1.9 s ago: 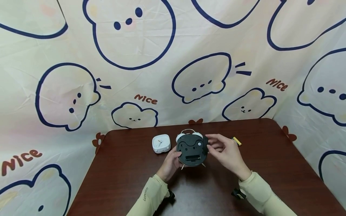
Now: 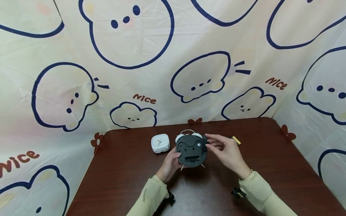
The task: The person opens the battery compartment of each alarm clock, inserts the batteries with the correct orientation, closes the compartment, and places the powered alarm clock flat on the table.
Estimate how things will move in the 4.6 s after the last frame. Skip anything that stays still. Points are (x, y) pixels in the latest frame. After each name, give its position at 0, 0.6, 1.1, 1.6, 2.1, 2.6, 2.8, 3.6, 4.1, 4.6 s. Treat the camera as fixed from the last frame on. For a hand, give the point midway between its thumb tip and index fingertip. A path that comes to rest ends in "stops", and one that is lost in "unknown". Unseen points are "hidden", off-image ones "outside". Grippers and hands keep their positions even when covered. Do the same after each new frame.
black battery cover: (204, 142) (208, 138) (209, 141) (212, 151) stops
right hand: (203, 141) (208, 136) (207, 139) (209, 148) (209, 149) (210, 151) (209, 151) (227, 135) (236, 137) (234, 140)

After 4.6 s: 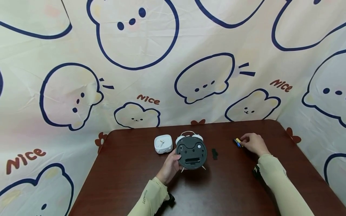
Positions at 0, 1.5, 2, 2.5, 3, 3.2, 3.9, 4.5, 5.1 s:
yellow battery: (239, 142) (235, 131) (225, 134) (219, 140) (213, 144) (214, 143) (216, 138) (217, 135) (220, 134)
right hand: (237, 142) (230, 132) (220, 136) (214, 143) (208, 145) (208, 143) (214, 135) stops

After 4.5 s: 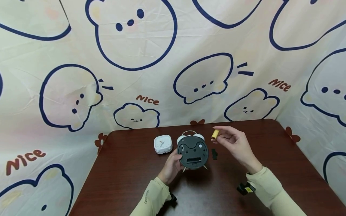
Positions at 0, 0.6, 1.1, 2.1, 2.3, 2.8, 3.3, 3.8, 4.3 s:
yellow battery: (215, 135) (219, 134) (218, 137) (215, 136) (214, 138) (213, 143) (213, 140) (204, 149) (195, 158)
right hand: (212, 134) (212, 136) (213, 137) (211, 135) (210, 140) (208, 142) (209, 141) (200, 151) (190, 159)

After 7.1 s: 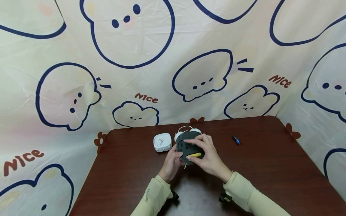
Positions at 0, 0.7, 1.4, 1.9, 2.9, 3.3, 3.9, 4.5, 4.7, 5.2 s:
right hand: (182, 150) (185, 150) (184, 152) (185, 151) (189, 150) (190, 152) (195, 145) (193, 149) stops

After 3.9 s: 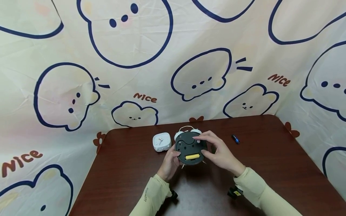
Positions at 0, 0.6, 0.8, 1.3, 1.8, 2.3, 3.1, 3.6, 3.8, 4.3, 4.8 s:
black battery cover: (213, 149) (213, 149) (213, 149) (213, 149) (213, 149) (213, 149) (213, 149) (213, 149) (213, 149) (214, 149) (212, 141)
right hand: (194, 145) (192, 149) (193, 149) (192, 150) (192, 150) (199, 142) (210, 148) (208, 150) (208, 151) (210, 150) (209, 143)

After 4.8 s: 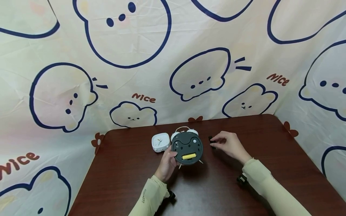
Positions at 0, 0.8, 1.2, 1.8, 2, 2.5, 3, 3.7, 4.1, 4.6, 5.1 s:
twin-bell alarm clock with dark back: (187, 148) (187, 148) (187, 148) (187, 147) (187, 147) (188, 148) (187, 148) (187, 148) (188, 148) (188, 145) (185, 141)
black battery cover: (211, 141) (212, 134) (211, 135) (211, 138) (211, 138) (210, 138) (207, 141) (208, 139) (207, 142) (200, 150) (196, 150)
yellow battery: (189, 156) (189, 156) (189, 156) (189, 156) (189, 156) (190, 157) (189, 157) (190, 156) (189, 156) (190, 153) (190, 147)
right hand: (208, 143) (211, 134) (210, 136) (210, 139) (210, 139) (208, 137) (206, 136) (206, 140) (204, 144) (197, 154) (193, 155)

